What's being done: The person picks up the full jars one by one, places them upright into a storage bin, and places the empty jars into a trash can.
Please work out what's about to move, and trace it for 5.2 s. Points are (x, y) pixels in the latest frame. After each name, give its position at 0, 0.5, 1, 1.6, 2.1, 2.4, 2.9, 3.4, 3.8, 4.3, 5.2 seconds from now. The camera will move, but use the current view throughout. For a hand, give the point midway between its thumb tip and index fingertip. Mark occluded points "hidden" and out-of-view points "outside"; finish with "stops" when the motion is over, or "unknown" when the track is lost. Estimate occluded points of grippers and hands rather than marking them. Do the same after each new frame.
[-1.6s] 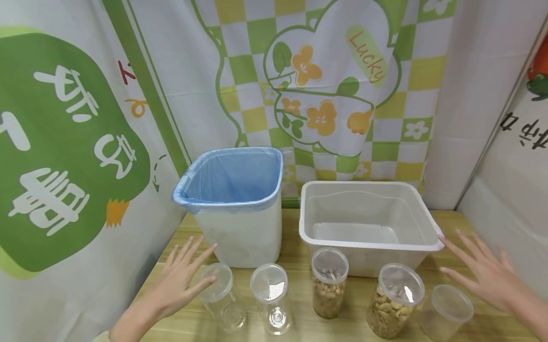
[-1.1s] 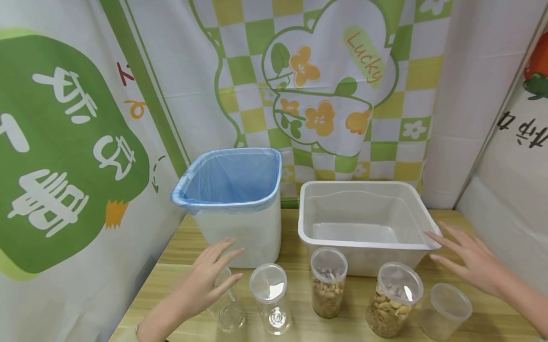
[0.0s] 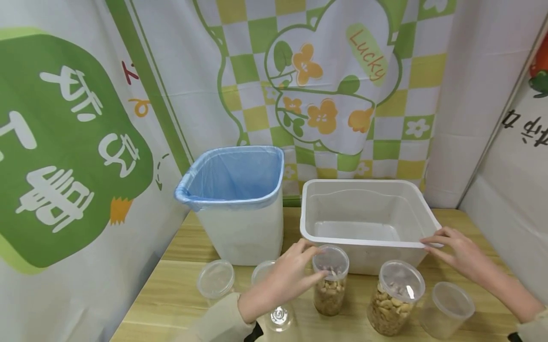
narrow clear jar of mixed nuts: (330, 281) (330, 281) (331, 283) (333, 285) (341, 276) (344, 267) (344, 235) (347, 206) (346, 194) (344, 206) (333, 219)
left hand: (318, 259) (333, 262) (334, 264) (334, 265) (342, 253) (347, 240) (350, 201) (353, 171) (352, 165) (347, 183) (335, 206)

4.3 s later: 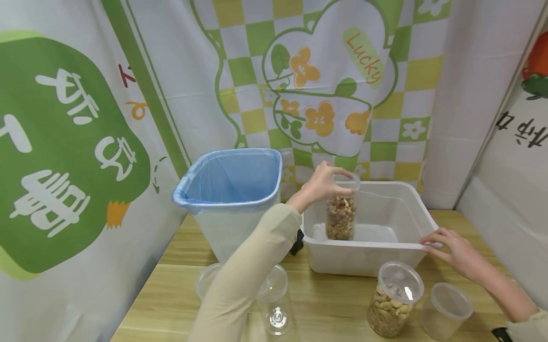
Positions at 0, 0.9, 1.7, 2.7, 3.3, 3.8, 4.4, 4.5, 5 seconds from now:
narrow clear jar of mixed nuts: (342, 208) (332, 221) (329, 227) stops
left hand: (345, 184) (333, 208) (329, 206) (367, 228) (390, 262) (398, 278) (397, 285) stops

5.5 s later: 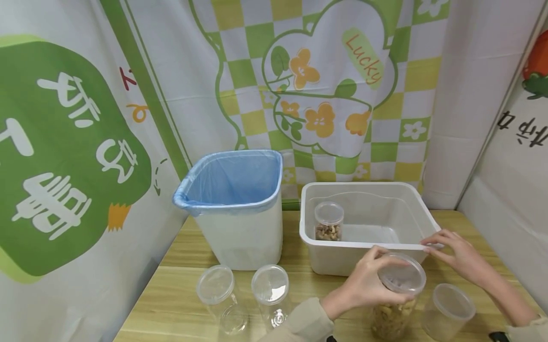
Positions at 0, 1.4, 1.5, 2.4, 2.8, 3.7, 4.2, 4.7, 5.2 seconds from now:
wide clear jar of cashews: (397, 297) (388, 233) (386, 227) (374, 199) (369, 208) (368, 226) (367, 231) stops
left hand: (399, 278) (389, 201) (388, 194) (373, 171) (367, 182) (369, 209) (366, 217) (366, 222) (365, 217)

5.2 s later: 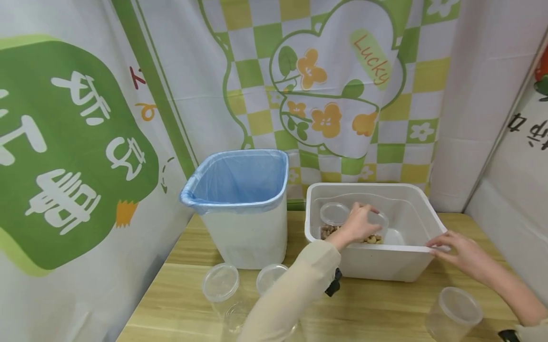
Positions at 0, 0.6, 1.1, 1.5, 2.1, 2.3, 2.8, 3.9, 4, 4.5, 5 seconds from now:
short frosted empty jar: (453, 315) (453, 315) (453, 315) (453, 315) (451, 314) (451, 315) (451, 316) (416, 292) (411, 291) (383, 277) (362, 256)
left hand: (371, 218) (376, 210) (340, 204) (292, 205) (227, 203) (215, 203) (202, 204) stops
right hand: (417, 247) (424, 253) (432, 278) (437, 290) (443, 301) (444, 304) (436, 308) (405, 284) (398, 282) (372, 270) (351, 250)

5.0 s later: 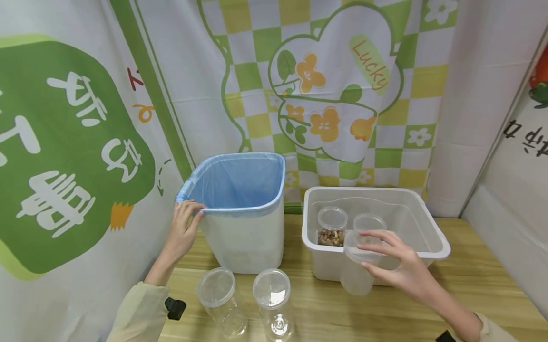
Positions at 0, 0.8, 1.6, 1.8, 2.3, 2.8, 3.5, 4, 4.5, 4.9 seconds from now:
short frosted empty jar: (360, 261) (327, 216) (299, 178) (291, 170) (265, 170) (261, 200) hidden hidden hidden hidden
right hand: (350, 255) (321, 204) (294, 162) (284, 153) (256, 152) (250, 167) (262, 204) (264, 231) (263, 255) (263, 268)

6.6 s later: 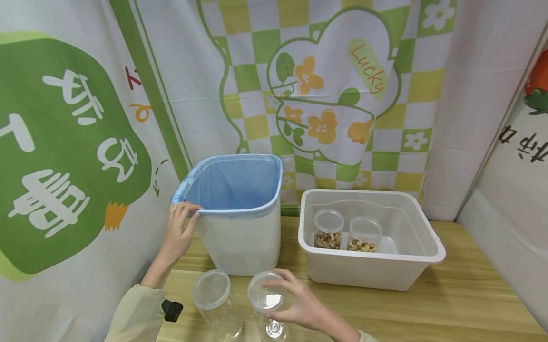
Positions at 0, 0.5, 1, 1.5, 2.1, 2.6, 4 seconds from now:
tall clear empty jar: (271, 309) (270, 290) (275, 272) (280, 252) (286, 226) (288, 208) (266, 179)
right hand: (257, 298) (263, 276) (269, 255) (277, 234) (299, 202) (313, 185) (276, 161)

